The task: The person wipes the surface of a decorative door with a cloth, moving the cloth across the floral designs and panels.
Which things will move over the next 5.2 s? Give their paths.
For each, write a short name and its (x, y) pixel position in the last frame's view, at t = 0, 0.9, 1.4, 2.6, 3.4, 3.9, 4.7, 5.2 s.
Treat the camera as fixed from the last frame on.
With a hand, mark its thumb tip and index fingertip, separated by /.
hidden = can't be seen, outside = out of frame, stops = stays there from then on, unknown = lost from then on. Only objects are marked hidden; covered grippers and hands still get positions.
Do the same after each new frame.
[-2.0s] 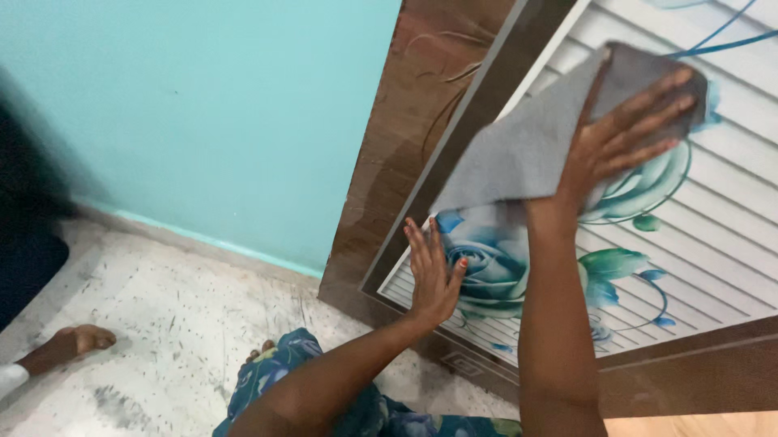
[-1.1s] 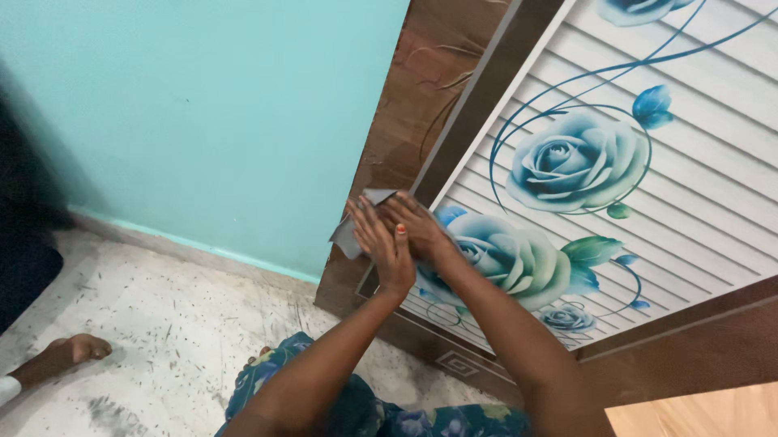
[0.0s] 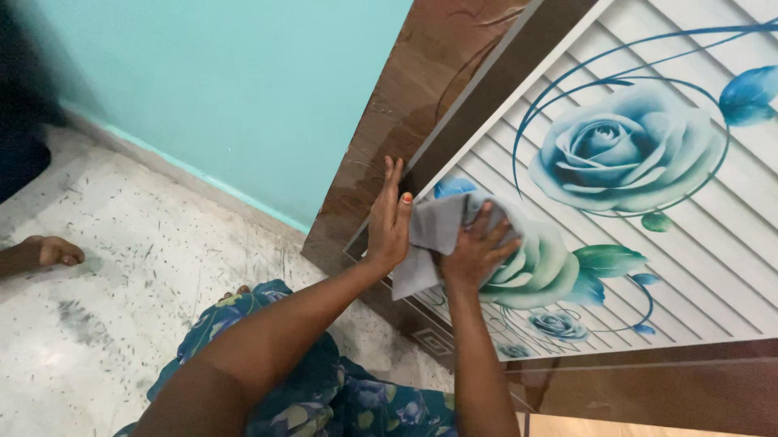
grey cleaning cloth: (444, 237) (457, 216) (436, 197) (417, 234) (401, 189) (547, 271) (528, 253) (434, 191)
left hand: (406, 194)/(396, 159) (459, 265)/(454, 217) (446, 213)/(425, 180) (432, 242)/(394, 222) (419, 183)/(375, 153) (537, 280)/(554, 228) (504, 263)/(536, 241) (425, 197)/(439, 156)
right hand: (456, 224)/(468, 206) (455, 216)/(480, 197) (447, 214)/(464, 193) (430, 247)/(430, 226) (425, 212)/(438, 183) (574, 271)/(621, 261) (496, 260)/(563, 254) (415, 207)/(486, 179)

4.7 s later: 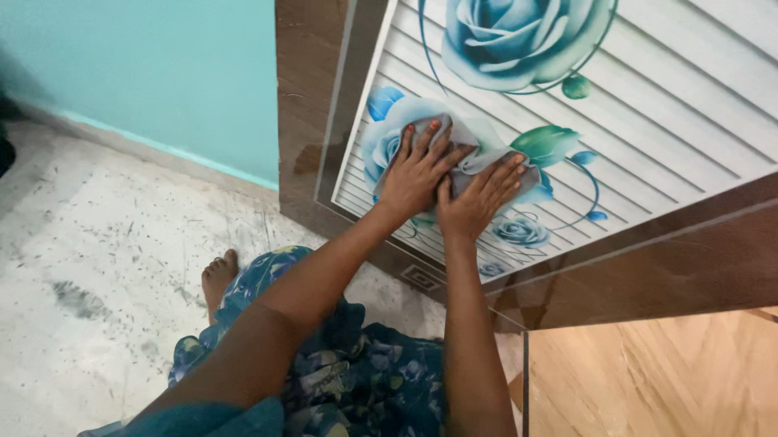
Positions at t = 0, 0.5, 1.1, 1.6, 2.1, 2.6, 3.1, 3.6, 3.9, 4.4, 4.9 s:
grey cleaning cloth: (468, 164) (365, 116) (333, 149) (398, 154) (384, 207) (358, 184) (395, 134) (551, 158) (394, 142) (377, 158) (526, 216)
left hand: (448, 179)/(470, 148) (362, 125)/(361, 77) (346, 176)/(318, 146) (403, 180)/(411, 138) (392, 244)/(383, 198) (388, 240)/(359, 194) (381, 179)/(362, 115) (333, 97)/(293, 71) (314, 95)/(308, 80) (321, 107)/(301, 84) (419, 174)/(409, 126)
right hand: (442, 178)/(501, 159) (352, 135)/(411, 92) (354, 166)/(342, 135) (403, 172)/(427, 146) (398, 214)/(387, 185) (368, 197)/(354, 174) (392, 141)/(420, 96) (556, 149)/(617, 155) (397, 130)/(412, 99) (390, 152)/(396, 115) (555, 195)/(593, 193)

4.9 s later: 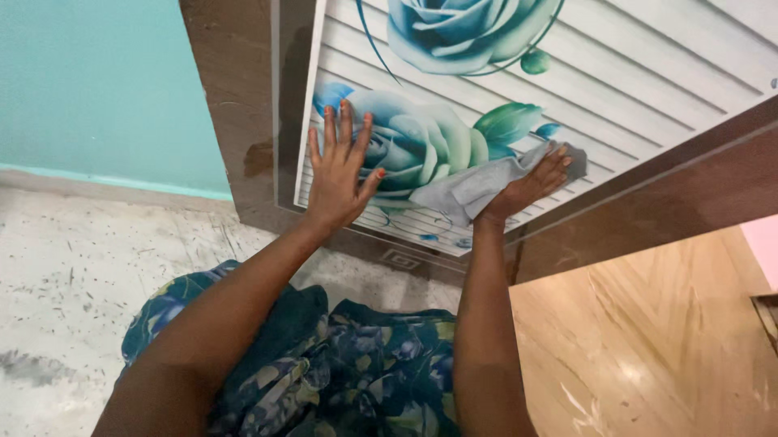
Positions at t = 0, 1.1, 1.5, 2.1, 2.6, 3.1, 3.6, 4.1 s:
grey cleaning cloth: (496, 185) (360, 241) (317, 124) (459, 151) (390, 153) (559, 169) (566, 268) (543, 233)
left hand: (378, 164)/(358, 113) (401, 176)/(394, 128) (412, 188)/(392, 130) (386, 151)/(356, 97) (379, 148)/(345, 92) (371, 150)/(358, 96) (358, 164)/(351, 114) (417, 225)/(429, 180)
right hand: (521, 159)/(559, 151) (366, 229)/(348, 200) (334, 133)/(345, 89) (451, 138)/(493, 124) (389, 155)/(386, 124) (572, 148)/(628, 139) (579, 230)/(593, 238) (520, 171)/(537, 162)

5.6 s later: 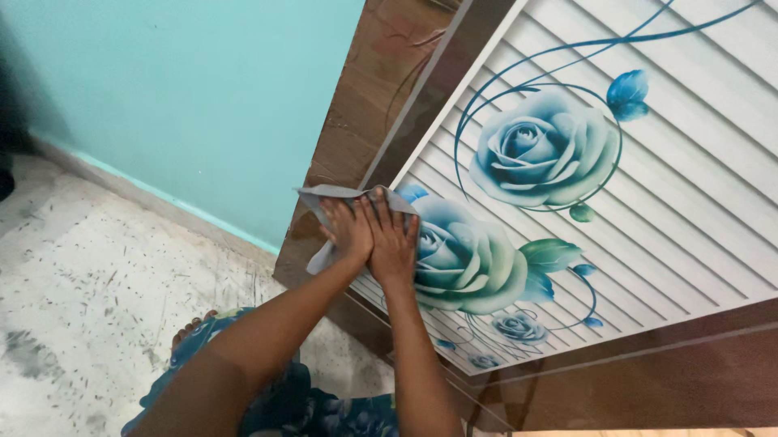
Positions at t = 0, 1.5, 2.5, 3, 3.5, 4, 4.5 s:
grey cleaning cloth: (353, 216) (510, 274) (382, 232) (447, 232) (508, 270) (503, 334) (454, 350)
left hand: (366, 197)/(334, 188) (497, 315)/(511, 267) (387, 238)/(354, 212) (453, 258)/(416, 209) (500, 290)/(494, 238) (475, 335)/(500, 313) (418, 353)/(443, 335)
right hand: (369, 228)/(373, 196) (539, 283)/(579, 278) (393, 230)/(402, 201) (465, 235)/(492, 216) (534, 271)/(583, 270) (520, 336)/(554, 326) (473, 361)/(467, 333)

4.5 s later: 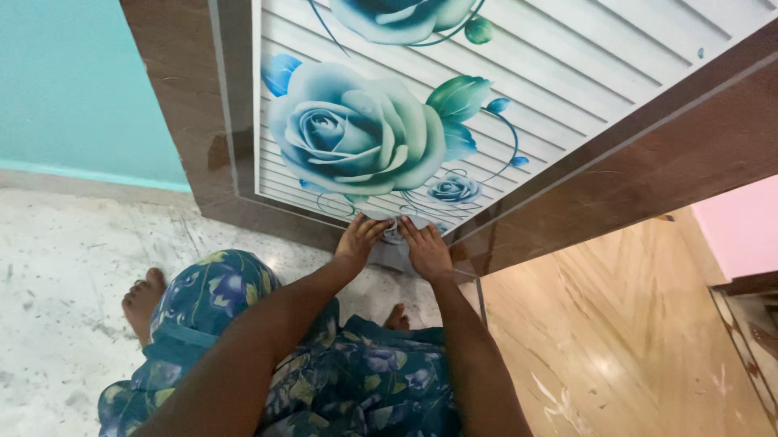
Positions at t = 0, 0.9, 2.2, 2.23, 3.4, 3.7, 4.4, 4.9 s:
grey cleaning cloth: (394, 240) (291, 196) outside outside outside outside outside outside
left hand: (361, 254)/(381, 230) (287, 225)/(277, 189) (521, 14)/outside (527, 6)/outside outside (556, 61)/outside outside outside
right hand: (414, 245)/(402, 221) (306, 196)/(291, 164) (467, 57)/(535, 36) (467, 56)/(535, 35) (449, 71)/(447, 81) (526, 78)/(554, 69) (322, 45)/outside (217, 52)/outside

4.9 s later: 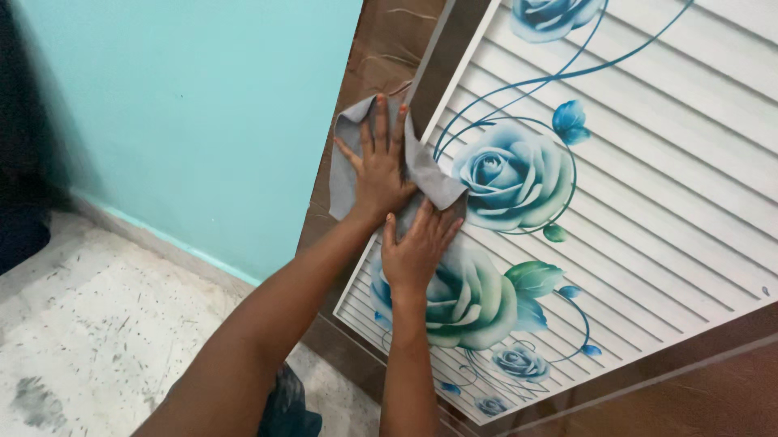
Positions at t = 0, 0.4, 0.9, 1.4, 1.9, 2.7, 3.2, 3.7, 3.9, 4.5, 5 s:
grey cleaning cloth: (389, 170) (482, 234) (401, 236) (482, 190) (754, 376) (555, 212) (378, 142) (461, 262) (514, 331) (478, 316) (362, 302)
left hand: (437, 173)/(405, 109) (394, 187)/(368, 144) (369, 193)/(349, 155) (365, 200)/(358, 165) (365, 196)/(354, 162) (372, 199)/(359, 166) (371, 211)/(331, 173) (365, 210)/(350, 165) (366, 202)/(354, 162) (380, 225)/(356, 190) (366, 228)/(342, 194)
right hand: (388, 217)/(433, 190) (489, 226)/(536, 231) (378, 223)/(394, 197) (482, 168)/(503, 159) outside (539, 184)/(594, 164) (352, 134)/(355, 107) (445, 234)/(473, 217) (510, 308)/(554, 307) (478, 291)/(522, 304) (337, 286)/(349, 258)

